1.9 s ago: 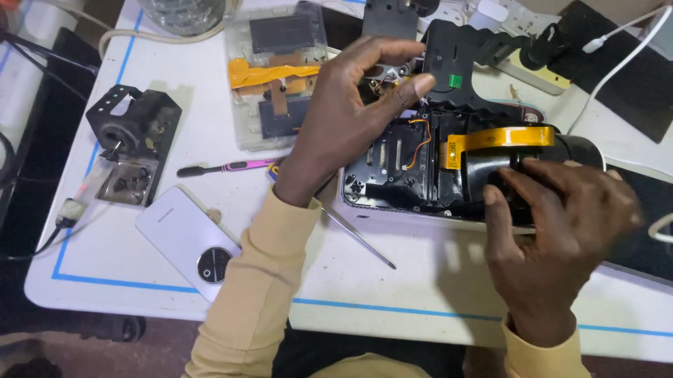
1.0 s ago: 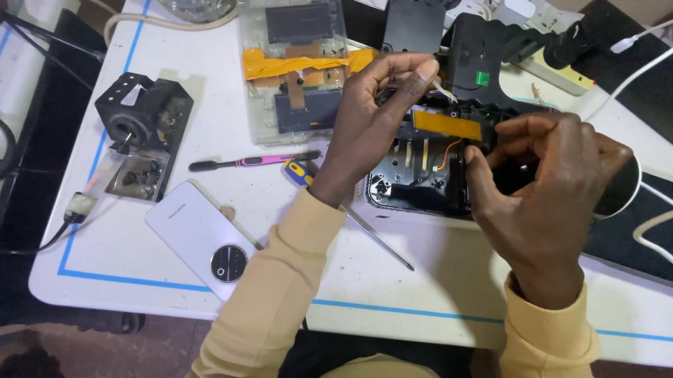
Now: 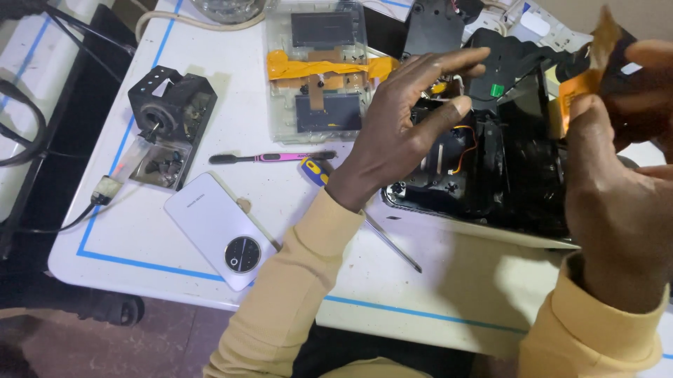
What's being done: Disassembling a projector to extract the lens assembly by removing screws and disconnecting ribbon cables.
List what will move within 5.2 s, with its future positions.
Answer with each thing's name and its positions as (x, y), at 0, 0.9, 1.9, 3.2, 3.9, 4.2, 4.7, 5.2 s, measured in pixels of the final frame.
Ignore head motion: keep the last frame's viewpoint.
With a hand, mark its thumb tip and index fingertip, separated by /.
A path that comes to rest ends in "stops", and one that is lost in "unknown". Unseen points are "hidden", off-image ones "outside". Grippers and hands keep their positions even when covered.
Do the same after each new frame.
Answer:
small LCD panel with orange ribbon cable: (610, 94) (490, 73) (318, 34) (323, 49) (330, 58) stops
left hand: (467, 103)/(485, 49) (439, 65)/(441, 50) (296, 40)/(294, 40) (301, 51)/(298, 49) (296, 57)/(287, 50) (462, 104)/(471, 92) (484, 111)/(490, 115) (432, 202)/(465, 114)
right hand: (596, 96)/(619, 61) (587, 30)/(582, 20) (550, 101)/(557, 89) (588, 104)/(602, 107) (587, 122)/(600, 123) (563, 129)/(574, 128) (555, 125)/(567, 125) (552, 128)/(564, 131)

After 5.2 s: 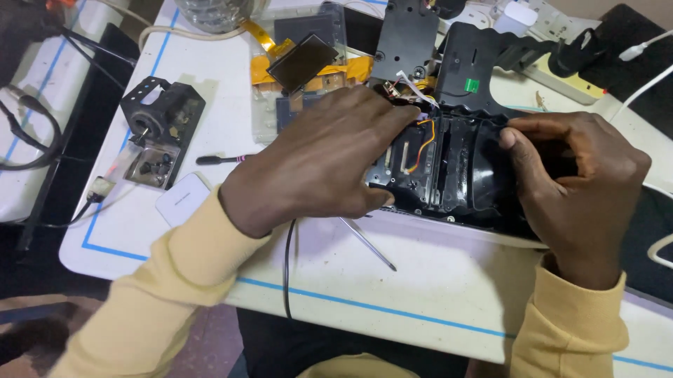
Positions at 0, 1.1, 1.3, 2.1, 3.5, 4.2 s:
blue and yellow screwdriver: (349, 224) (349, 224) (349, 224) (345, 236) (565, 130) (539, 158)
left hand: (388, 201)/(415, 112) (409, 215)/(395, 145) (400, 207)/(400, 143) (312, 152)/(284, 87) (475, 197)/(478, 195) (479, 204)/(484, 199)
right hand: (506, 124)/(519, 127) (513, 131)/(519, 131) (505, 165)/(508, 185) (362, 258)/(358, 244) (497, 154)/(540, 144) (476, 182)/(518, 179)

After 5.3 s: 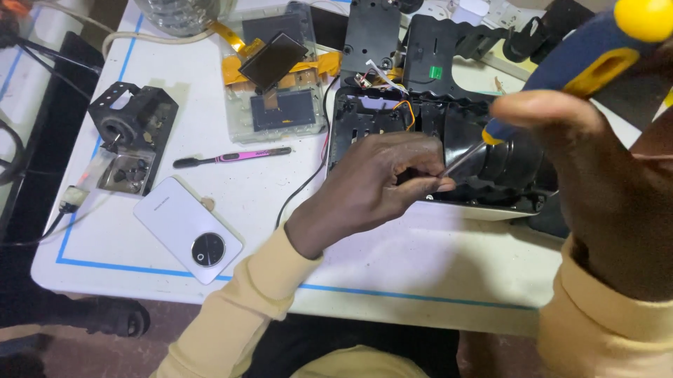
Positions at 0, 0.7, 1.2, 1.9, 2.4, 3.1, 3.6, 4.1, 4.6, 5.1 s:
blue and yellow screwdriver: (488, 141) (493, 147) (516, 120) (506, 135) (530, 133) (601, 126) (558, 108) (552, 92) (580, 32) (538, 25)
left hand: (454, 182)/(430, 183) (455, 176)/(428, 177) (433, 196)/(431, 168) (422, 194)/(422, 185) (430, 193)/(424, 182) (438, 184)/(420, 186) (229, 122)/(242, 114) (231, 122)/(246, 118) (262, 124)/(272, 116) (421, 99)/(447, 82)
right hand: (535, 110)/(524, 119) (452, 160)/(474, 148) (469, 150)/(460, 135) (445, 180)/(457, 157) (462, 166)/(472, 150) (506, 150)/(507, 126) (505, 107)/(497, 114) (502, 94)/(499, 95) (502, 55)/(506, 57) (477, 52)/(479, 54)

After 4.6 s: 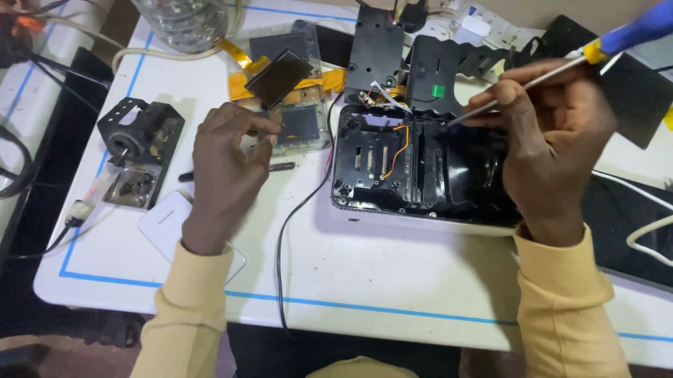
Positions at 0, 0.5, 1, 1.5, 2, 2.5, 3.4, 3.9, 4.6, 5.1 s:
blue and yellow screwdriver: (582, 59) (540, 50) (533, 49) (499, 53) (506, 30) (499, 36) (514, 35) (550, 34) (394, 253) (392, 260)
left hand: (268, 140)/(278, 132) (426, 118)/(451, 102) (426, 117)/(446, 109) (458, 110)/(462, 102) (457, 106)/(465, 98) (463, 106)/(432, 102) (433, 124)/(429, 125) (441, 129)/(426, 128) (253, 135)/(255, 141) (275, 136)/(278, 122)
right hand: (505, 79)/(509, 80) (481, 75)/(483, 77) (473, 77)/(478, 79) (476, 66)/(491, 75) outside/(515, 28) (443, 69)/(501, 47) (450, 80)/(504, 63) (484, 78)/(478, 45) (407, 277)/(398, 248) (404, 283)/(406, 261)

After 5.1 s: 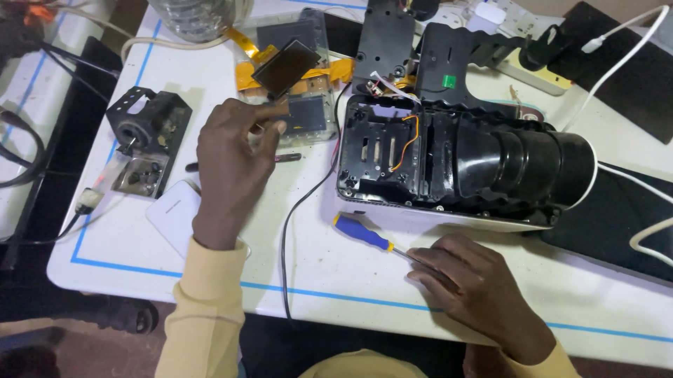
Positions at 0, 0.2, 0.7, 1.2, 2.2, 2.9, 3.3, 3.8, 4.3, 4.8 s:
open projector with black lens housing: (468, 161) (468, 161) (466, 163) (465, 161) (466, 160) (465, 165) (466, 163) (450, 169) (461, 163) (462, 162)
left hand: (281, 124)/(285, 110) (406, 204)/(401, 135) (434, 218)/(411, 106) (429, 222)/(411, 111) (426, 222)/(408, 115) (399, 222)/(400, 110) (389, 217)/(399, 108) (358, 230)/(351, 91) (376, 223)/(344, 93) (376, 220)/(349, 92)
right hand: (409, 274)/(412, 253) (470, 230)/(489, 194) (457, 216)/(465, 108) (458, 212)/(460, 110) (459, 211)/(460, 110) (480, 220)/(474, 120) (477, 218)/(478, 116) (401, 204)/(397, 108) (375, 191)/(362, 106) (373, 193)/(368, 103)

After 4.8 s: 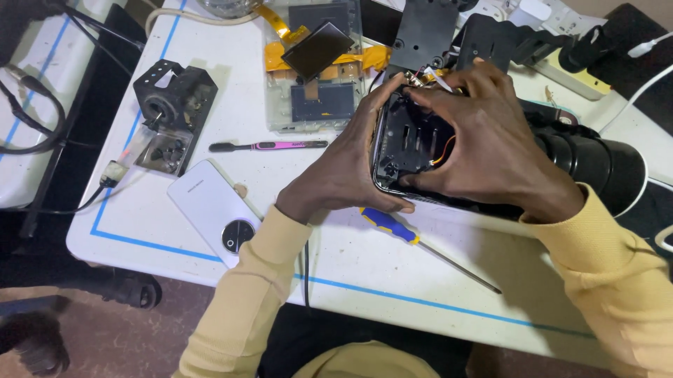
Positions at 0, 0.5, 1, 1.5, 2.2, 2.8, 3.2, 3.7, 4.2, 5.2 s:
blue and yellow screwdriver: (423, 245) (423, 245) (423, 245) (422, 245) (427, 247) (451, 251) (452, 254) (450, 258) (446, 274) (444, 269)
open projector with black lens housing: (507, 160) (505, 160) (507, 158) (517, 162) (521, 162) (520, 162) (521, 161) (521, 163) (539, 162) (534, 161)
left hand: (415, 212)/(399, 79) (419, 211)/(404, 82) (431, 189)/(443, 101) (428, 189)/(443, 118) (429, 179)/(438, 130) (437, 187)/(448, 124) (436, 181)/(451, 130) (433, 187)/(460, 117) (486, 207)/(541, 103) (518, 214)/(548, 113)
right hand: (409, 185)/(412, 93) (408, 193)/(414, 97) (515, 162)/(521, 117) (406, 259)/(422, 227) (420, 244)/(426, 231) (450, 244)/(457, 229) (448, 249)/(456, 236) (448, 252)/(452, 238) (443, 274)/(445, 262) (437, 271)/(445, 254)

